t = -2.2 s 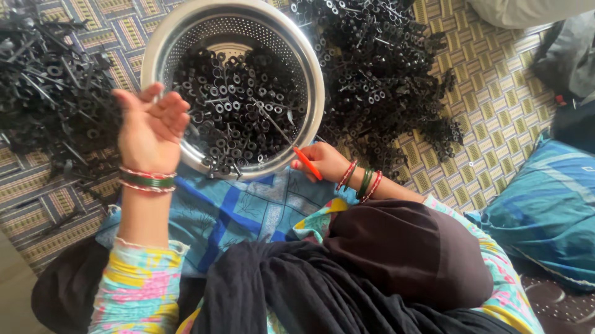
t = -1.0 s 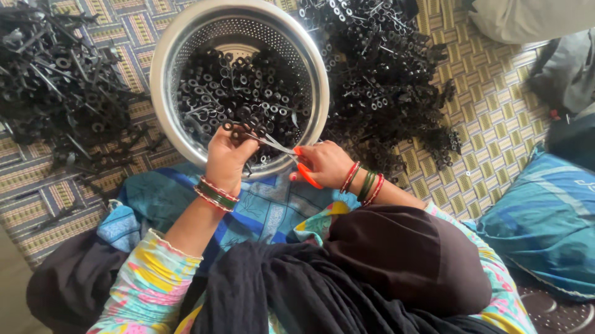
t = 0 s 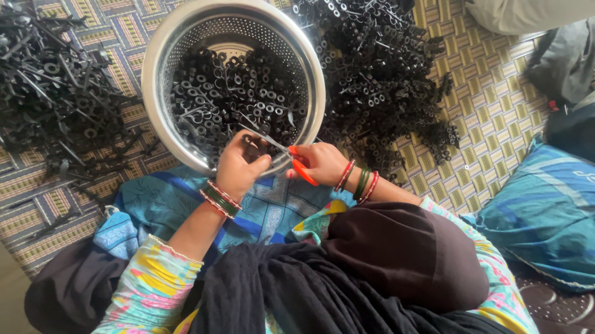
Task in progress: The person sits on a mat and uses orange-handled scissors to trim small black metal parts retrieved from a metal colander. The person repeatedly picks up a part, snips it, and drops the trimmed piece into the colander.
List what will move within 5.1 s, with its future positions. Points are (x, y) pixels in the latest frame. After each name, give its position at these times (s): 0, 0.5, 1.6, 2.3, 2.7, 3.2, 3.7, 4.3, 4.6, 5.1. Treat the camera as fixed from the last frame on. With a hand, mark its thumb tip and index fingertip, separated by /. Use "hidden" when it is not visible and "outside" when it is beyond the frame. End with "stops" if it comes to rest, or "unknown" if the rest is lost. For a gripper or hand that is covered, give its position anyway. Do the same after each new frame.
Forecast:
orange-handled scissors: (284, 149) (292, 145) (287, 156) (292, 151) (298, 143) (297, 139) (291, 144) (283, 149) stops
black strip of ring parts: (255, 146) (253, 143) (256, 142) (271, 150) hidden hidden hidden hidden hidden hidden
black strip of ring parts: hidden hidden hidden hidden hidden hidden (217, 121) (245, 135) (246, 138) (259, 146)
left hand: (269, 157)/(263, 145) (259, 147)/(258, 135) (265, 144)/(259, 139) (278, 159)/(272, 140) (117, 82)/(154, 80) (220, 83)/(193, 60) (218, 118)/(217, 114) (263, 143)/(254, 134) (264, 147)/(254, 131) (272, 158)/(269, 144)
right hand: (289, 176)/(293, 153) (291, 163)/(294, 170) (291, 182)/(303, 169) (295, 174)/(295, 168) (296, 166)/(304, 171) (294, 163)/(302, 169) (291, 170)/(296, 153) (290, 166)/(292, 148) (290, 170)/(294, 157) (288, 173)/(294, 151)

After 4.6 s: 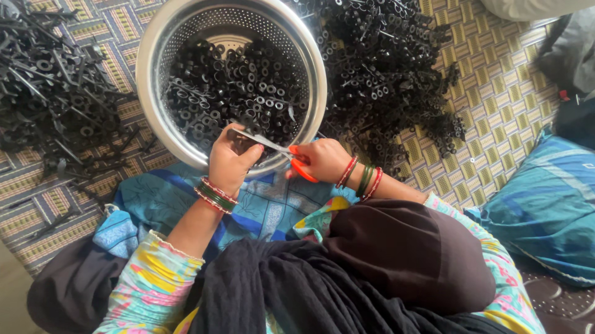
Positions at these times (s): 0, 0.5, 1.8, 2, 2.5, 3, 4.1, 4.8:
black strip of ring parts: (244, 138) (257, 146) (256, 139) (256, 141) (266, 145) (234, 119) hidden hidden
black strip of ring parts: hidden hidden hidden hidden hidden hidden (245, 128) (257, 143)
left hand: (262, 146)/(251, 130) (271, 158)/(267, 143) (264, 144)/(258, 138) (265, 143)/(257, 140) (273, 147)/(269, 138) (237, 123)/(235, 118) (254, 136)/(248, 128) (273, 147)/(265, 132)
right hand: (290, 169)/(293, 156) (288, 173)/(293, 150) (293, 182)/(296, 161) (291, 181)/(304, 166) (292, 176)/(294, 159) (295, 175)/(302, 164) (296, 175)/(305, 154) (292, 171)/(297, 149)

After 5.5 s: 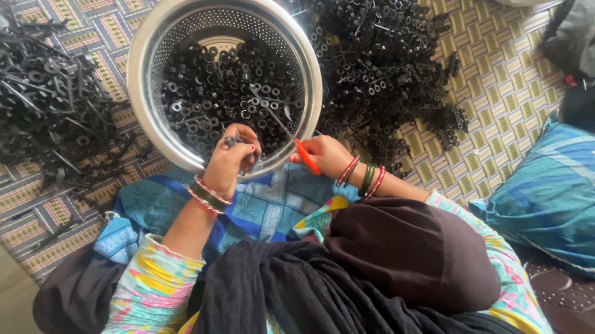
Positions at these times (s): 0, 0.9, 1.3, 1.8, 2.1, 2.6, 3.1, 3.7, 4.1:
orange-handled scissors: (292, 136) (282, 153) (284, 151) (285, 147) (289, 137) (289, 137) (285, 147) stops
black strip of ring parts: (235, 142) (255, 141) (261, 145) (260, 145) hidden hidden hidden hidden hidden
black strip of ring parts: hidden hidden hidden hidden hidden (201, 116) (232, 126) (250, 143) (257, 152)
left hand: (252, 145)/(254, 134) (260, 143)/(253, 136) (266, 147)/(261, 135) (266, 154)/(264, 136) (72, 88)/(112, 74) (198, 118)/(196, 110) (242, 134)/(237, 127) (268, 148)/(257, 131) (274, 156)/(268, 142)
right hand: (290, 159)/(305, 162) (288, 180)/(297, 165) (288, 177)/(300, 165) (289, 172)/(298, 168) (289, 161)/(300, 169) (289, 160)/(298, 168) (290, 171)/(296, 149) (294, 163)/(293, 148) (297, 168)/(296, 148)

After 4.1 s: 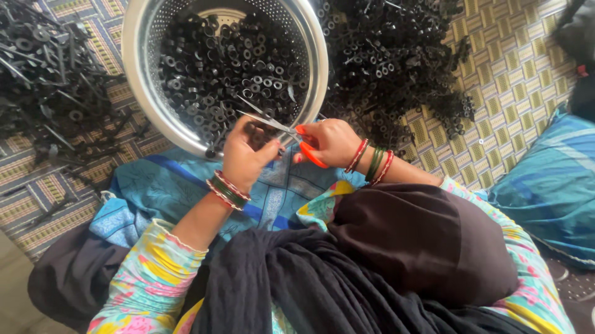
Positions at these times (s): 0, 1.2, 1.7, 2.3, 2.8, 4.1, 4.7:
black strip of ring parts: hidden hidden hidden hidden (230, 138) (247, 124) (256, 133)
left hand: (277, 140)/(271, 126) (266, 127)/(259, 122) (274, 137)/(267, 126) (93, 71)/(124, 67) (234, 146)/(220, 123) (267, 129)/(259, 119) (273, 140)/(267, 133)
right hand: (300, 154)/(300, 134) (296, 168)/(304, 152) (295, 167)/(307, 156) (299, 154)/(311, 161) (297, 153)/(310, 162) (290, 162)/(295, 136) (290, 155)/(294, 134)

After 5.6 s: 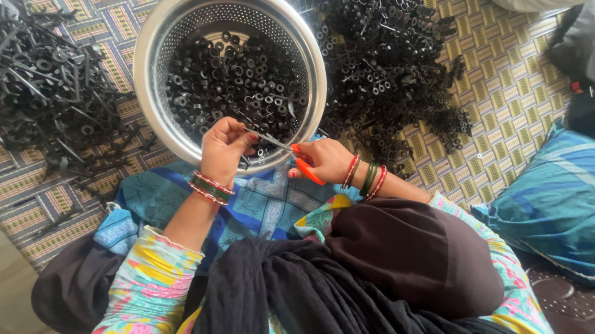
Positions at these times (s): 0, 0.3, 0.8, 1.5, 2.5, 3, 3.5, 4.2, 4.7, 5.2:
orange-handled scissors: (286, 148) (284, 149) (286, 148) (291, 139) (292, 136) (286, 146) (286, 149) (286, 148) (287, 142) (284, 152)
black strip of ring parts: (250, 129) (253, 135) (263, 139) hidden hidden hidden hidden hidden hidden hidden
black strip of ring parts: hidden hidden hidden hidden (234, 124) (244, 129) (245, 136) (257, 145) (244, 117) (251, 132)
left hand: (256, 129)/(249, 125) (258, 132)/(253, 130) (270, 142)/(266, 131) (123, 91)/(157, 94) (240, 130)/(223, 100) (249, 134)/(240, 126) (262, 140)/(252, 128) (273, 153)/(272, 142) (248, 126)/(244, 121) (258, 133)/(249, 131)
right hand: (290, 176)/(293, 150) (289, 177)/(296, 160) (290, 174)/(299, 167) (292, 160)/(297, 170) (290, 162)/(298, 153) (291, 171)/(297, 148) (290, 171)/(294, 152) (288, 166)/(301, 161) (289, 169)/(294, 151) (289, 180)/(296, 162)

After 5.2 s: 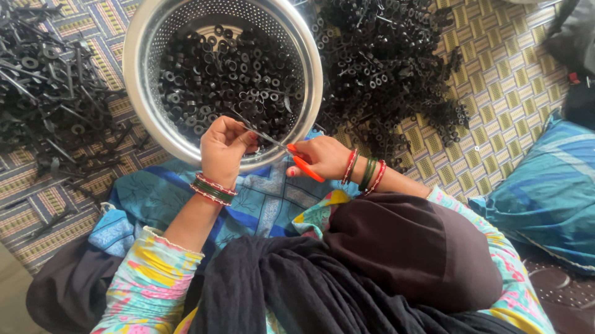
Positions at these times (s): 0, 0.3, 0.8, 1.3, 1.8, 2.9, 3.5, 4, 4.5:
orange-handled scissors: (283, 147) (283, 146) (282, 144) (287, 138) (290, 132) (281, 142) stops
black strip of ring parts: (248, 127) (251, 131) (258, 138) hidden hidden hidden hidden hidden hidden
left hand: (256, 128)/(246, 126) (258, 131)/(250, 128) (264, 138)/(259, 127) (213, 114)/(209, 102) (229, 133)/(199, 113) (263, 137)/(251, 126) (265, 145)/(258, 134) (264, 146)/(266, 137) (249, 125)/(244, 120)
right hand: (288, 175)/(295, 157) (287, 173)/(297, 158) (287, 170)/(298, 161) (288, 160)/(302, 166) (291, 153)/(300, 164) (287, 162)/(293, 142) (290, 162)/(294, 150) (284, 163)/(299, 155) (288, 170)/(292, 148)

